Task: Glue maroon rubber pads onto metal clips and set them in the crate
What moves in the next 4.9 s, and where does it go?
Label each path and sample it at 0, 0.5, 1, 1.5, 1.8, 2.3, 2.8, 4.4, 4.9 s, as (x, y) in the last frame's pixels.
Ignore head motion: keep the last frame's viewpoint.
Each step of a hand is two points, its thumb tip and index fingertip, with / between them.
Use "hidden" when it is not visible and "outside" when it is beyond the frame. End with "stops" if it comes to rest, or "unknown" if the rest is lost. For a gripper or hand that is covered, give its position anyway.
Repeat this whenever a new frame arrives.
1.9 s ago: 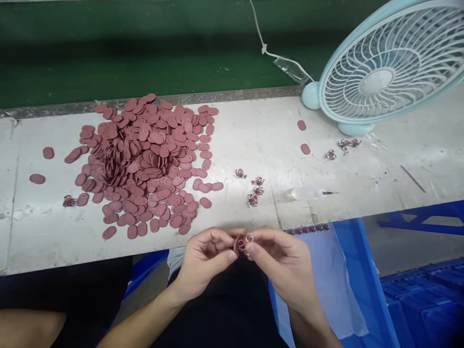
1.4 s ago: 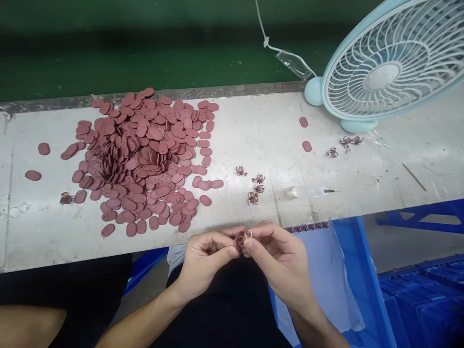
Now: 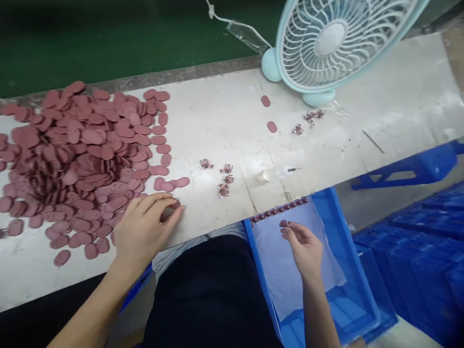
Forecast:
metal clip with maroon pad: (284, 225) (258, 231) (258, 229) (254, 231) (246, 234) hidden hidden hidden hidden
clear glue bottle: (271, 174) (271, 174) (271, 174) (271, 174) (276, 183) (251, 217) (255, 211) hidden hidden
maroon oval rubber pad: (174, 204) (173, 202) (182, 214) (192, 226) (203, 228) (173, 214) (169, 200) (196, 245) (196, 245)
right hand: (285, 228)/(286, 225) (257, 228)/(258, 227) (256, 225)/(257, 226) (309, 193)/(269, 190) (289, 174)/(267, 176) (256, 210)/(233, 213) (259, 204)/(240, 210) unknown

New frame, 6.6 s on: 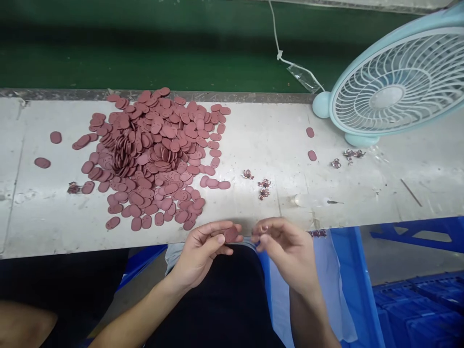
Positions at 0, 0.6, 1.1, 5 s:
maroon oval rubber pad: (230, 234) (241, 242) (243, 242) hidden
small metal clip: (262, 230) (248, 241) (250, 239) hidden
left hand: (227, 235)/(233, 225) (235, 246)/(237, 234) (236, 245)/(238, 249) unknown
right hand: (256, 231)/(256, 227) (244, 249)/(245, 247) (247, 247)/(249, 245) (314, 249)/(300, 251)

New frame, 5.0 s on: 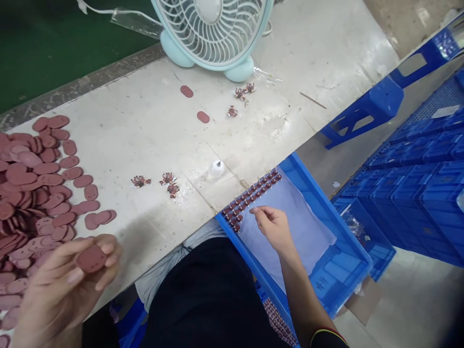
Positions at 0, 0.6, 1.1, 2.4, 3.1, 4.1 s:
clear glue bottle: (216, 170) (217, 170) (179, 226) (135, 289) (125, 296) (196, 180)
maroon oval rubber pad: hidden (89, 285) (37, 307) (7, 340) (21, 331) (37, 314)
right hand: (254, 208)/(248, 215) (217, 160)/(197, 168) (148, 230)/(143, 229) (83, 316)/(89, 276) (78, 320)/(89, 278) (199, 171)/(186, 163)

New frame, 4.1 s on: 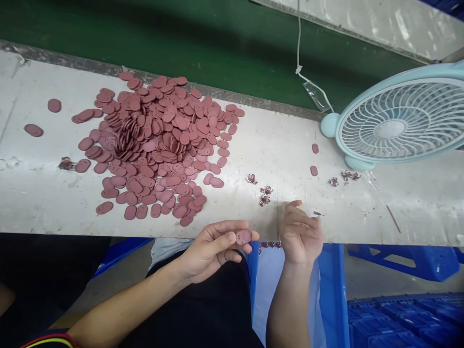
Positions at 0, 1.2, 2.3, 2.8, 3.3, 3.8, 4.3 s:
maroon oval rubber pad: (244, 236) (227, 232) (239, 236) (240, 237) (242, 237) (287, 246) (269, 266)
small metal clip: (267, 190) (267, 193) (244, 234) (244, 235) (247, 234) (281, 245) (266, 264)
left hand: (238, 235)/(248, 225) (224, 234)/(232, 222) (233, 241)/(232, 244) (233, 243)/(234, 245) (238, 243)/(237, 246) (217, 188)/(222, 185) (233, 195)/(232, 186)
right hand: (314, 211)/(307, 198) (266, 198)/(262, 195) (246, 241)/(243, 232) (247, 244)/(245, 235) (249, 240)/(247, 232) (294, 250)/(292, 243) (267, 265)/(266, 264)

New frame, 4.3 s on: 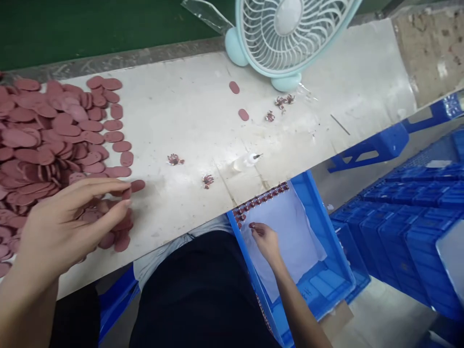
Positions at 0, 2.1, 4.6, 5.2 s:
clear glue bottle: (243, 163) (243, 163) (201, 239) (160, 262)
maroon oval rubber pad: (123, 191) (141, 224) (122, 250) (135, 246)
left hand: (130, 198)/(129, 186) (146, 229)/(142, 210) (111, 254)/(142, 230) (121, 250)/(150, 226)
right hand: (251, 227)/(251, 226) (261, 220)/(252, 231) (166, 247)/(179, 221) (137, 264)/(142, 233)

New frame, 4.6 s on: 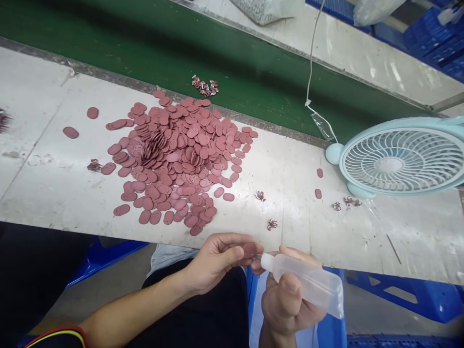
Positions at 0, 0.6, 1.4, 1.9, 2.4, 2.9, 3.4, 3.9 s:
clear glue bottle: (304, 280) (309, 284) (323, 224) stops
maroon oval rubber pad: (249, 249) (250, 251) (223, 232) (204, 234) (185, 236) (166, 238) (169, 228) (199, 228)
bunch of metal clips: (205, 87) (205, 87) (205, 87) (241, 55) (287, 75) hidden hidden hidden
left hand: (246, 249)/(257, 242) (246, 248)/(256, 241) (219, 227)/(227, 225) unknown
right hand: (278, 268)/(283, 253) (287, 273)/(287, 253) (295, 207)/(277, 206) (234, 93)/(239, 86) (265, 125)/(271, 123) (259, 127)/(265, 120) (250, 161)/(253, 155) (259, 202)/(255, 202)

